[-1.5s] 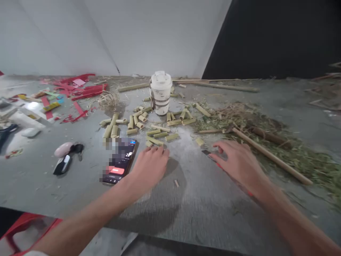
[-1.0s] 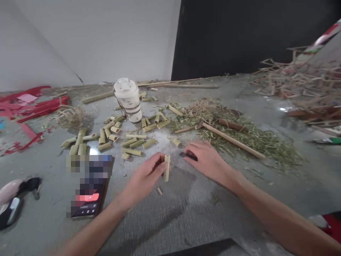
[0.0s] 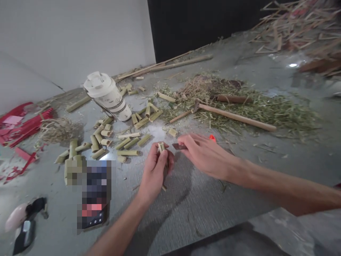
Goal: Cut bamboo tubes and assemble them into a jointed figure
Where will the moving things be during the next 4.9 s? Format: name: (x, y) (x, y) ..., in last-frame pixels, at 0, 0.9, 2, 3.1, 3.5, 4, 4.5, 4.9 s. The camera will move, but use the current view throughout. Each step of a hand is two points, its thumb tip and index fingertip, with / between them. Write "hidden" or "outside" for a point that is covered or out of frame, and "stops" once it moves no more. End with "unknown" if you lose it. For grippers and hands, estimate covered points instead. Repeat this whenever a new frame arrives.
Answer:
orange utility knife: (195, 142) (183, 149) (183, 153) (183, 151) (183, 151) (185, 145) (185, 153) (185, 153)
left hand: (167, 147)/(169, 149) (160, 148)/(162, 149) (173, 150)/(166, 154) (170, 151)/(163, 162) (170, 150)/(162, 165) (168, 148)/(164, 152) (171, 151)/(166, 150) (171, 151)/(169, 152)
right hand: (183, 149)/(181, 150) (172, 147)/(169, 147) (175, 153)/(170, 151) (175, 151)/(171, 146) (175, 152)/(171, 147) (177, 146)/(172, 137) (176, 155)/(172, 149) (176, 154)/(172, 149)

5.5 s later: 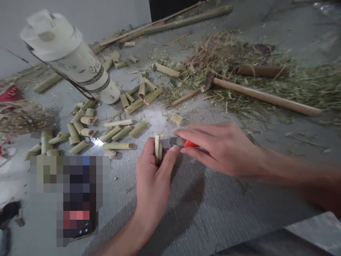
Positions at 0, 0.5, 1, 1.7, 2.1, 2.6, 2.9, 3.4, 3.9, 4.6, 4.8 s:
left hand: (174, 143)/(165, 159) (175, 145)/(169, 142) (175, 146)/(170, 143) (172, 145)/(167, 153) (174, 146)/(171, 145) (176, 145)/(169, 148) (174, 143)/(165, 158) (175, 146)/(170, 144) (176, 147)/(171, 144) (175, 143)/(166, 156) (176, 143)/(165, 158)
right hand: (183, 146)/(175, 136) (183, 149)/(176, 141) (183, 147)/(178, 142) (183, 147)/(178, 143) (184, 148)/(178, 143) (184, 148)/(180, 146) (183, 146)/(178, 140) (184, 148)/(180, 145) (184, 149)/(179, 147) unknown

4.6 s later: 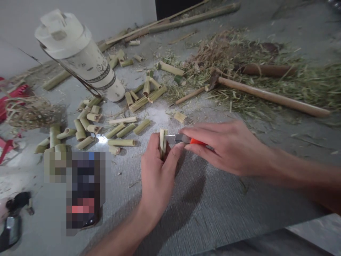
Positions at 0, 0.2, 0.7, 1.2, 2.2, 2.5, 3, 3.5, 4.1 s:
left hand: (178, 141)/(169, 153) (179, 140)/(168, 154) (183, 143)/(175, 140) (184, 144)/(174, 143) (183, 143)/(169, 155) (184, 143)/(168, 157) (183, 145)/(171, 152) (184, 144)/(169, 155) (183, 143)/(166, 157)

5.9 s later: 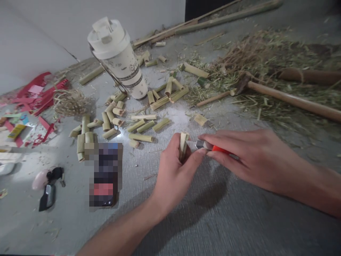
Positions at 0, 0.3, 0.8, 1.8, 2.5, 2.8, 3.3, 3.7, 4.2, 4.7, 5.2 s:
short split bamboo tube: (183, 145) (183, 145) (184, 145) (184, 146) (184, 146) (186, 150) (178, 144) (178, 140) (180, 141) (170, 138) (173, 141)
orange utility knife: (222, 150) (222, 149) (222, 150) (222, 150) (223, 151) (223, 149) (224, 144) (220, 149) (217, 151) (215, 143) (205, 138)
left hand: (203, 147)/(188, 157) (204, 145)/(185, 158) (204, 147)/(188, 157) (205, 144)/(186, 159) (201, 147)/(185, 161) (199, 145)/(184, 163) (196, 148)/(189, 142) (195, 154)/(187, 127) (196, 156)/(188, 132) (174, 135)/(182, 136) (181, 140)/(185, 141)

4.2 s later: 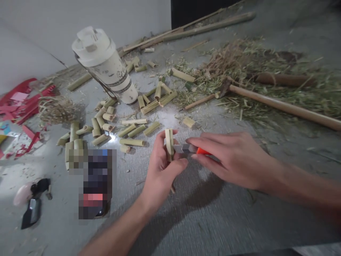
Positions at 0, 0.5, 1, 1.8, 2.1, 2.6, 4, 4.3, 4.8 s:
short split bamboo tube: (169, 144) (159, 142) (161, 144) (162, 132) (160, 132) (161, 134) (173, 143) (176, 146) (175, 146)
orange utility knife: (205, 151) (204, 145) (195, 141) (193, 132) (194, 132) (193, 132) (204, 130) stops
jointed bamboo figure: (132, 64) (132, 64) (132, 64) (132, 64) (132, 64) (132, 64) (132, 64) (132, 64) (142, 44)
left hand: (185, 158)/(177, 135) (161, 139)/(171, 139) (167, 143)/(174, 144) (175, 136)/(172, 128) (166, 136)/(169, 127) (168, 138)/(166, 122) (181, 146)/(171, 130) (185, 152)/(176, 134) (186, 150)/(177, 133)
right hand: (196, 154)/(190, 148) (195, 146)/(193, 140) (190, 141)/(188, 137) (186, 133)/(188, 127) (184, 131)/(186, 122) (185, 132)/(186, 123) (145, 74)/(146, 69) (158, 71)/(159, 68) (157, 50)/(158, 44)

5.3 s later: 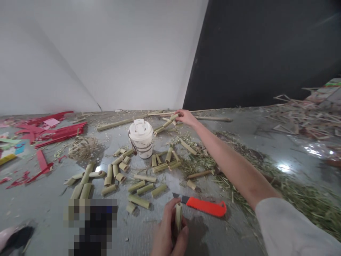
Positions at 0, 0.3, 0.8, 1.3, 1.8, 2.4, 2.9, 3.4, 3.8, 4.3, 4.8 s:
jointed bamboo figure: (168, 122) (168, 121) (171, 117) hidden hidden (183, 214) (184, 201) (180, 204) (182, 200) (182, 204) outside
left hand: (187, 226)/(180, 200) (187, 226)/(180, 200) (187, 226)/(182, 199) (174, 221)/(177, 224) (172, 217)/(176, 188) (192, 236)/(182, 194) (192, 244)/(190, 205) (194, 247)/(192, 225) (182, 241)/(183, 213) (171, 247)/(182, 209) (178, 221)/(177, 194)
right hand: (172, 117)/(172, 115) (171, 114)/(172, 113) (176, 109)/(174, 106) (191, 125)/(183, 119) (206, 182)/(192, 175) (195, 163)/(187, 161) (192, 168)/(188, 168) (185, 173)/(179, 173) (187, 178)/(180, 174) (183, 176)/(183, 173) (195, 200)/(190, 196)

